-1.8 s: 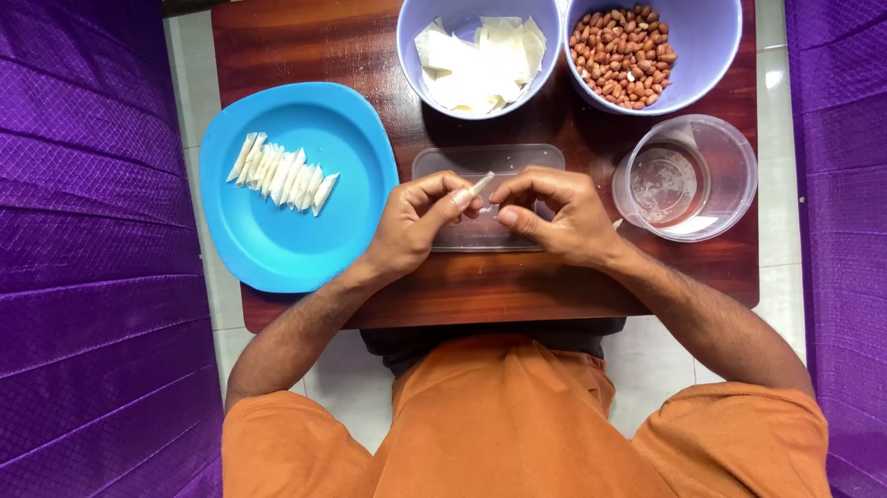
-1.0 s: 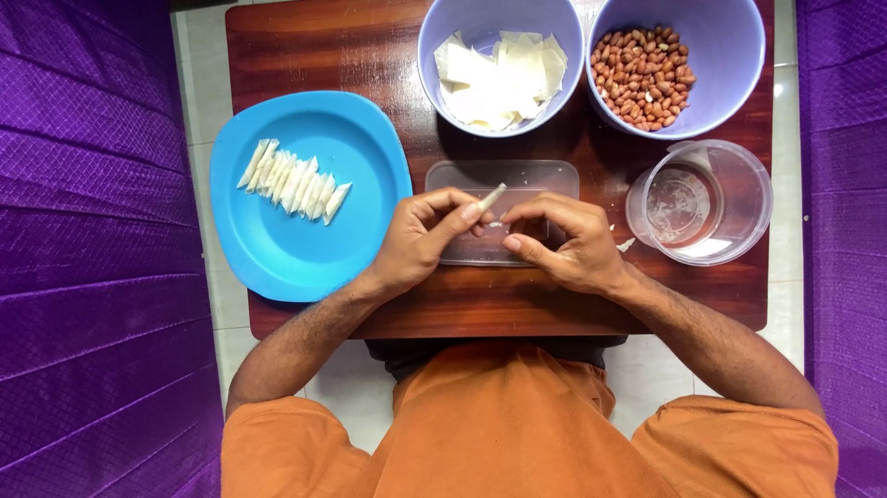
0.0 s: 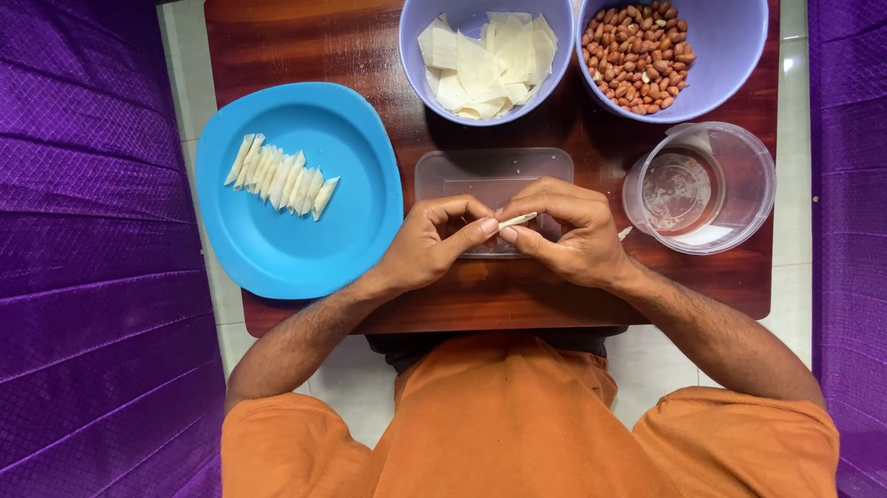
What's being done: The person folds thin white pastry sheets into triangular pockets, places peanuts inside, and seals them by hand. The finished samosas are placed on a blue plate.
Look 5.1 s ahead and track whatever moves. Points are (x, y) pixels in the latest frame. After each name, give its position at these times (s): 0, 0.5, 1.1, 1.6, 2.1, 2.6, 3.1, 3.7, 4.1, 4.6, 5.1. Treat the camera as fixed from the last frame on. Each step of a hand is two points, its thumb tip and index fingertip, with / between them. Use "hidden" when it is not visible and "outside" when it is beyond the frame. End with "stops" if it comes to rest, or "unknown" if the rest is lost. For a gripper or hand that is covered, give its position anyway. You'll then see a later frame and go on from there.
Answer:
rolled white pastry sheet: (511, 221) (507, 217) (500, 219) (495, 221) (490, 228) (494, 219) (501, 221) (504, 220) (507, 223) (448, 241) (331, 223)
left hand: (499, 223)/(504, 236) (495, 227)/(502, 220) (493, 240)/(494, 227) (496, 233)/(491, 217) (501, 236)/(502, 221) (494, 230)/(491, 210) (494, 229)/(492, 214) (496, 229)/(498, 219) (491, 228)/(498, 225) (439, 240)/(446, 240) (326, 233)/(322, 232)
right hand: (505, 230)/(502, 219) (505, 230)/(505, 199) (506, 231)/(504, 213) (509, 228)/(501, 209) (509, 233)/(510, 215) (499, 231)/(502, 211) (501, 226)/(505, 213) (507, 219)/(509, 215) (505, 221)/(505, 221) (451, 236)/(451, 230) (336, 204)/(343, 210)

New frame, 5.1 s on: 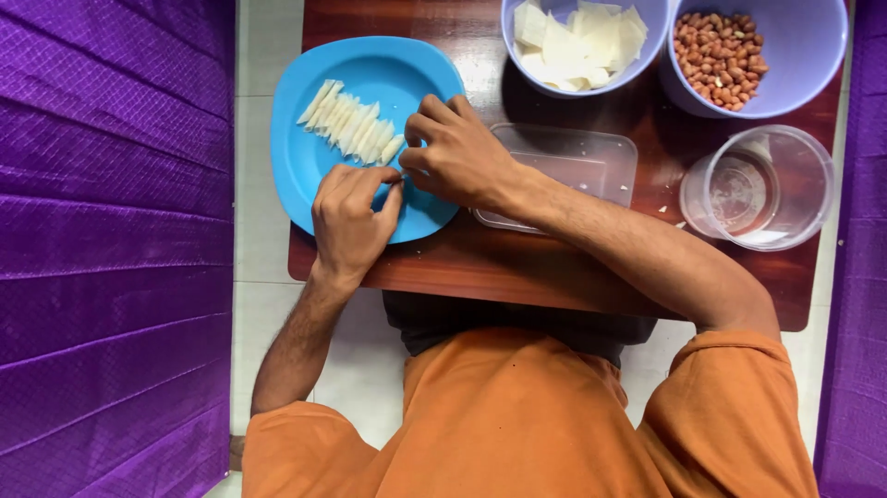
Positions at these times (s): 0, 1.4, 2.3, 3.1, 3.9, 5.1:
rolled white pastry sheet: (403, 172) (393, 159) (387, 149) stops
rolled white pastry sheet: (380, 142) (380, 142) (380, 142) (380, 142) (381, 145) (522, 180)
left hand: (396, 181)/(396, 177) (383, 157)/(375, 156) (382, 174)/(365, 164) (379, 175)/(365, 166) (375, 173)/(370, 153) (522, 190)/(522, 167)
right hand: (408, 156)/(416, 162) (406, 159)/(408, 150) (358, 120)/(359, 118) (357, 124)/(349, 117) (387, 129)/(381, 134) (538, 192)/(546, 184)

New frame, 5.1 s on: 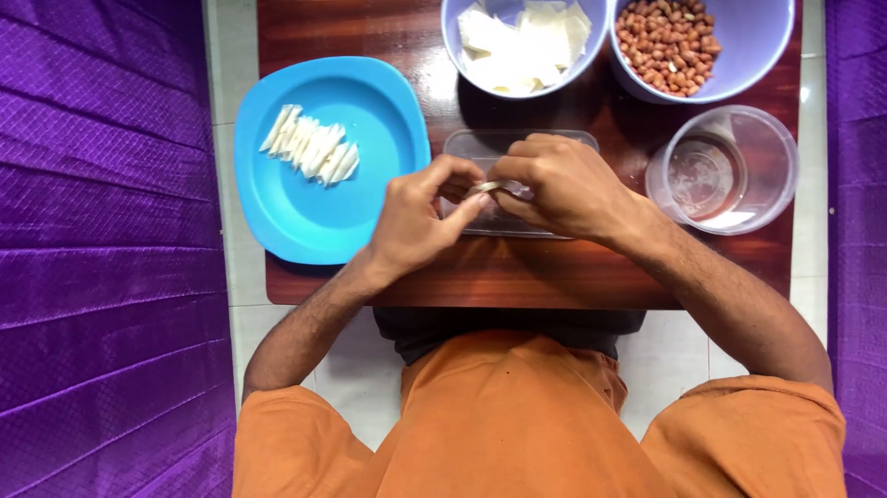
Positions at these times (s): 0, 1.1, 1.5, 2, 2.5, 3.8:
rolled white pastry sheet: (488, 187) (528, 176) (521, 177) (521, 183) (521, 174) (514, 167)
left hand: (483, 198)/(479, 176) (504, 181)/(513, 179) (509, 192)/(518, 170) (501, 199)/(505, 193) (515, 197)/(516, 189) (509, 185)/(505, 185)
right hand: (503, 197)/(509, 189) (530, 195)/(534, 188) (538, 182)/(540, 182) (540, 179)/(530, 176) (528, 178)/(530, 177) (526, 189)/(526, 184)

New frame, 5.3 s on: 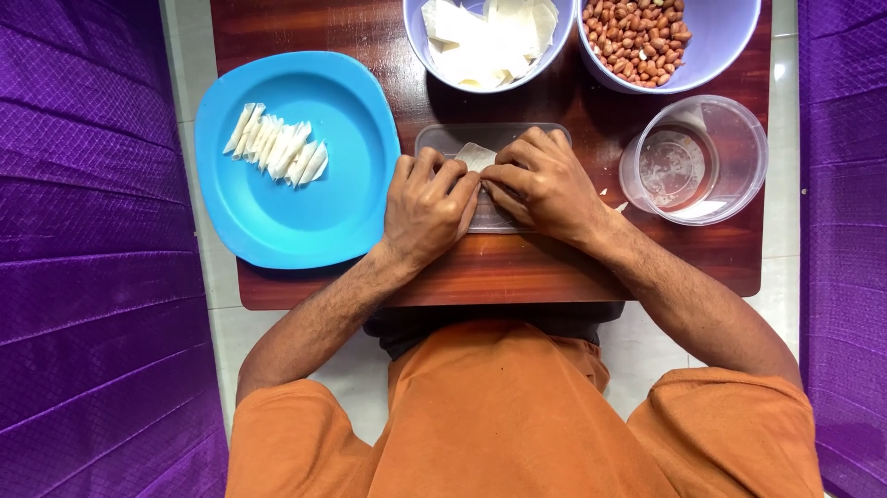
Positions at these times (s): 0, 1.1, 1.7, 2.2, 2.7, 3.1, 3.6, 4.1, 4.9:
left hand: (474, 177)/(473, 176) (472, 175)/(469, 174) (472, 177)/(467, 176) (468, 185)/(466, 161) (464, 186)/(463, 168) (465, 177)/(462, 178) (464, 174)/(460, 175) stops
right hand: (491, 177)/(487, 175) (489, 175)/(485, 170) (485, 171)/(483, 171) (481, 177)/(487, 178) (477, 176)/(484, 179) (477, 168)/(481, 170) (477, 176)/(480, 173) (479, 166)/(477, 167) (471, 171)/(474, 168)

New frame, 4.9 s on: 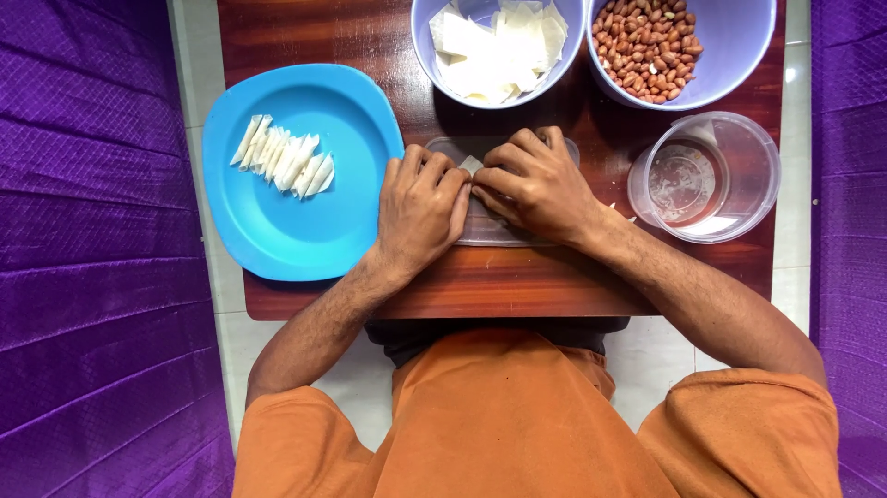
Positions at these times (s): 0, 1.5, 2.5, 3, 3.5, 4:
rolled white pastry sheet: (471, 169) (472, 170) (469, 172) (471, 172) (472, 177) (490, 189)
left hand: (465, 180)/(463, 179) (466, 180)/(463, 179) (462, 179)/(461, 176) (463, 176)/(460, 173) (468, 180)/(465, 174) (489, 189)/(484, 176)
right hand: (478, 179)/(481, 176) (482, 175)/(479, 176) (481, 172)/(479, 170) (477, 172)/(482, 171) (482, 171)/(487, 170) (500, 175)/(500, 191)

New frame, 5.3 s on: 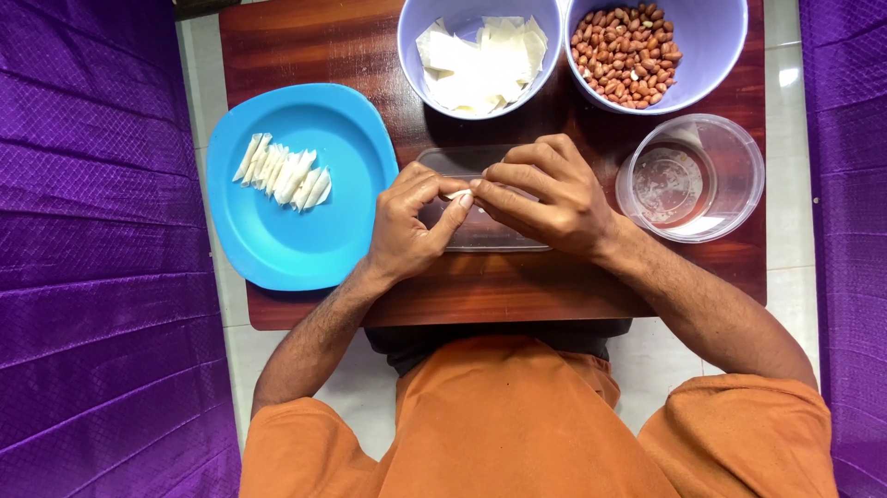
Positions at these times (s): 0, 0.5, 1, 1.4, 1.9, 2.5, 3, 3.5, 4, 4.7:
rolled white pastry sheet: (463, 194) (463, 199) (463, 199) (467, 203) (468, 203) (469, 207) (468, 207) (467, 200) (456, 214) (311, 220)
left hand: (469, 196)/(471, 191) (468, 202)/(471, 197) (469, 201)/(472, 193) (470, 204)/(472, 200) (471, 203)/(473, 199) (473, 211)/(473, 205) (471, 208)/(472, 199) (471, 203)/(471, 196) (457, 207)/(443, 212) (307, 225)/(301, 226)
right hand: (480, 186)/(482, 187) (481, 191)/(480, 193) (481, 193)/(481, 194) (480, 196)/(484, 198) (479, 190)/(482, 199) (483, 195)/(482, 204) (480, 196)/(477, 196) (479, 196)/(477, 195) (471, 213)/(465, 206) (330, 213)/(329, 212)

